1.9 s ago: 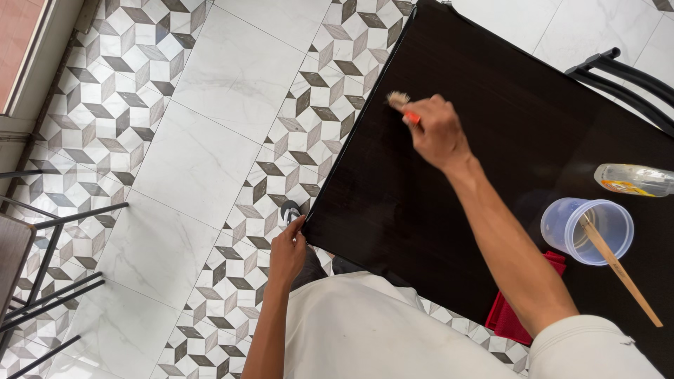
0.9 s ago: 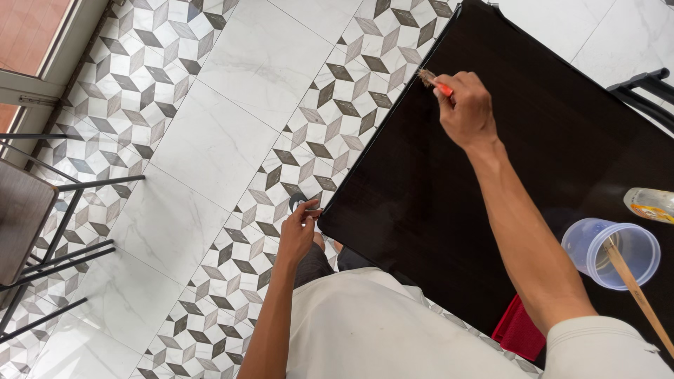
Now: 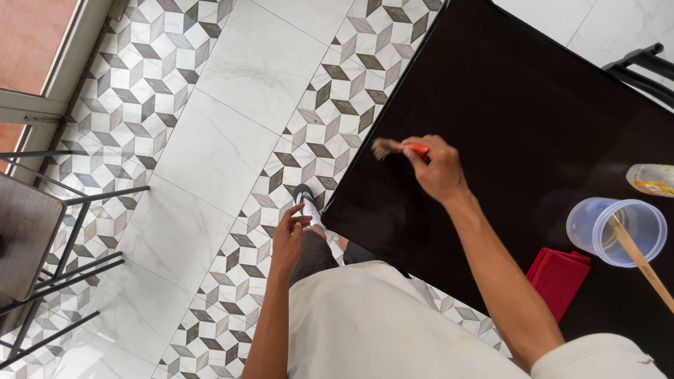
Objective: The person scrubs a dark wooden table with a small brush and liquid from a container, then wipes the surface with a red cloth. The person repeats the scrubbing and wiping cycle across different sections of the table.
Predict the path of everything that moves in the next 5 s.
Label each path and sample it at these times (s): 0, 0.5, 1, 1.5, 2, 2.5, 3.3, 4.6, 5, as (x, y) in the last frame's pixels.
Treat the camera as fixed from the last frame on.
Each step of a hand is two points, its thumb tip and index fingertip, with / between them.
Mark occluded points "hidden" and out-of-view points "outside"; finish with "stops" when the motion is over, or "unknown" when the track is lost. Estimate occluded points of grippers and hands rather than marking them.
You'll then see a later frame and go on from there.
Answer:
small orange-handled brush: (402, 147) (384, 234) (431, 187) (450, 167) (430, 211) (474, 120) (473, 73) (348, 226) (386, 242)
left hand: (297, 224)/(303, 205) (310, 219)/(319, 200) (319, 204)/(332, 188) (332, 182)/(344, 176) (347, 169)/(356, 164) (350, 165)/(362, 160) (358, 166)/(372, 154) (275, 249)/(288, 233) (281, 249)/(295, 234)
right hand: (406, 150)/(405, 142) (385, 246)/(382, 236) (438, 186)/(438, 180) (449, 179)/(450, 166) (431, 216)/(429, 209) (469, 129)/(471, 116) (474, 73)/(474, 72) (345, 233)/(349, 225) (391, 249)/(393, 241)

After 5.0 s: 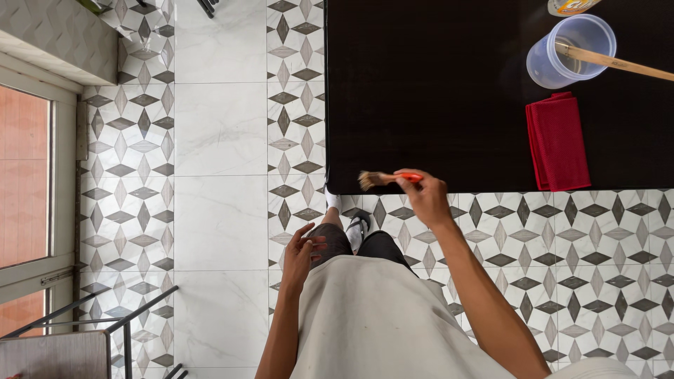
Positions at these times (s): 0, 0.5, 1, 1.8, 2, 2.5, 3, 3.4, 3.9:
small orange-handled brush: (391, 178) (377, 189) (443, 194) (389, 149) (446, 132) (351, 120) (426, 108) (356, 97) (406, 88)
left hand: (308, 242)/(313, 224) (315, 234)/(322, 219) (313, 220)/(319, 206) (310, 168)/(317, 156) (309, 160)/(318, 150) (315, 154)/(324, 147) (318, 149)/(329, 142) stops
right hand: (398, 179)/(397, 175) (378, 188)/(379, 187) (451, 195)/(450, 193) (395, 147)/(395, 145) (448, 131)/(449, 129) (352, 122)/(352, 119) (426, 111)/(427, 106) (357, 98)/(357, 97) (405, 90)/(405, 88)

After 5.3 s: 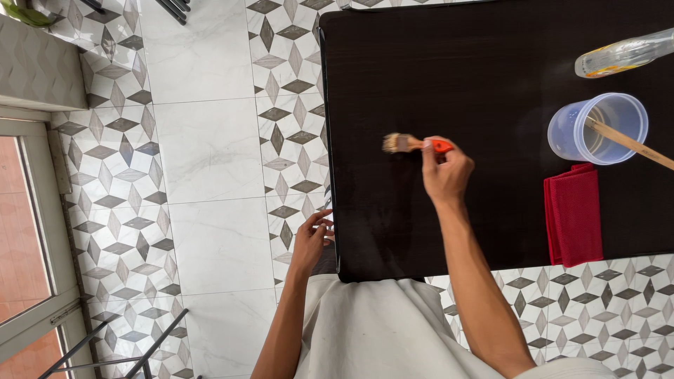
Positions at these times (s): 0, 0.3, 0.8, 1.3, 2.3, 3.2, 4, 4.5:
small orange-handled brush: (419, 144) (406, 135) (396, 122) (355, 119) (372, 40) (344, 1) outside (360, 158)
left hand: (323, 226)/(331, 211) (323, 224)/(332, 212) (323, 209)/(328, 191) (334, 194)/(329, 167) (332, 190)/(326, 165) (329, 194)/(321, 171) (320, 216)/(312, 193) (315, 233)/(313, 212)
right hand: (427, 139)/(427, 142) (405, 135)/(405, 134) (403, 121)/(404, 123) (355, 123)/(354, 119) (377, 36)/(378, 42) outside/(349, 3) (330, 9)/(329, 1) (366, 170)/(361, 158)

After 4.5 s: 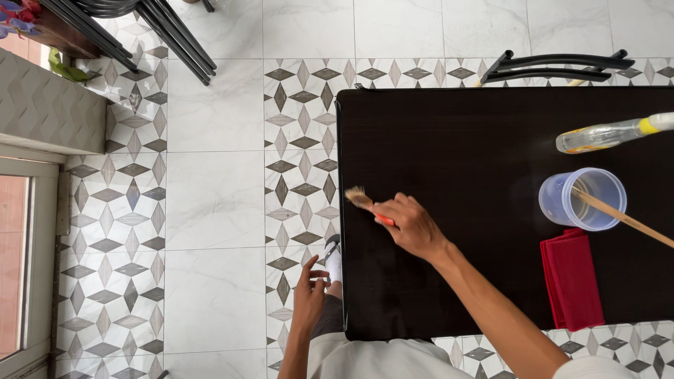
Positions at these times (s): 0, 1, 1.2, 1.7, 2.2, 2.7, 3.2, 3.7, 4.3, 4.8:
small orange-handled brush: (372, 208) (526, 323) (601, 305) (617, 197) (600, 215) stops
folded red cloth: (572, 280) (572, 280) (572, 280) (572, 280) (572, 280) (585, 252) (532, 318) (501, 340) (436, 359) (398, 322)
left hand: (319, 279)/(318, 257) (339, 335)/(337, 310) (349, 348)/(348, 325) (368, 333)/(373, 315) (377, 302)/(384, 284) (408, 303)/(411, 285) (466, 306)/(462, 300) (453, 326)/(452, 293) (384, 331)/(384, 309) (385, 306)/(384, 280)
right hand: (376, 220)/(372, 208) (517, 317)/(514, 304) (588, 299)/(588, 287) (606, 193)/(597, 189) (530, 279)/(557, 262) (558, 271)/(563, 259) (517, 317)/(504, 303) (499, 315)/(472, 318) (439, 326)/(437, 316) (394, 316)/(397, 287)

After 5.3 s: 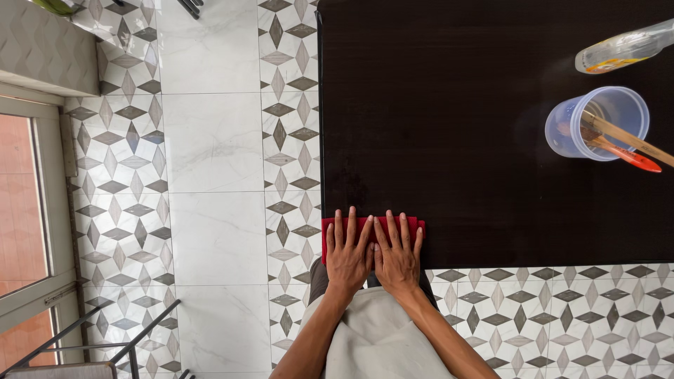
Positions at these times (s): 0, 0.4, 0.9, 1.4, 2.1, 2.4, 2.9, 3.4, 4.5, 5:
folded red cloth: (373, 241) (374, 174) (369, 59) (372, 25) (364, 151) (357, 220) (360, 249) (368, 144) (365, 140) (363, 260)
left hand: (371, 242)/(369, 215) (373, 180)/(372, 152) (369, 67)/(369, 35) (368, 30)/outside (364, 154)/(362, 126) (356, 216)/(353, 190) (359, 243)/(356, 217) (366, 145)/(366, 117) (363, 143)/(361, 114) (363, 255)/(359, 229)
right hand: (375, 244)/(377, 218) (375, 185)/(377, 160) (371, 73)/(373, 44) (373, 34)/(374, 6) (367, 156)/(368, 128) (360, 217)/(361, 190) (361, 244)/(363, 216) (368, 149)/(371, 121) (367, 147)/(368, 118) (365, 255)/(366, 228)

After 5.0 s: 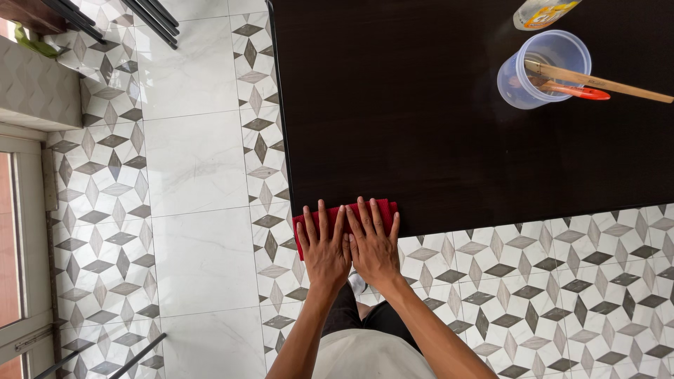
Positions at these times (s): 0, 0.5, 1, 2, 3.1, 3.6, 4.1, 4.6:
folded red cloth: (345, 228) (350, 177) (348, 63) (350, 154) (378, 112) (381, 33) (387, 119) (404, 222)
left hand: (348, 232)/(341, 205) (349, 173)/(346, 146) (348, 60)/(345, 32) (351, 153)/(346, 127) (379, 108)/(377, 82) (382, 27)/(380, 0) (389, 118)/(386, 92) (408, 225)/(402, 197)
right hand: (350, 234)/(349, 206) (353, 177)/(352, 149) (351, 63)/(352, 36) (353, 157)/(352, 128) (381, 113)/(382, 85) (387, 32)/(385, 4) (392, 122)/(391, 94) (409, 226)/(407, 197)

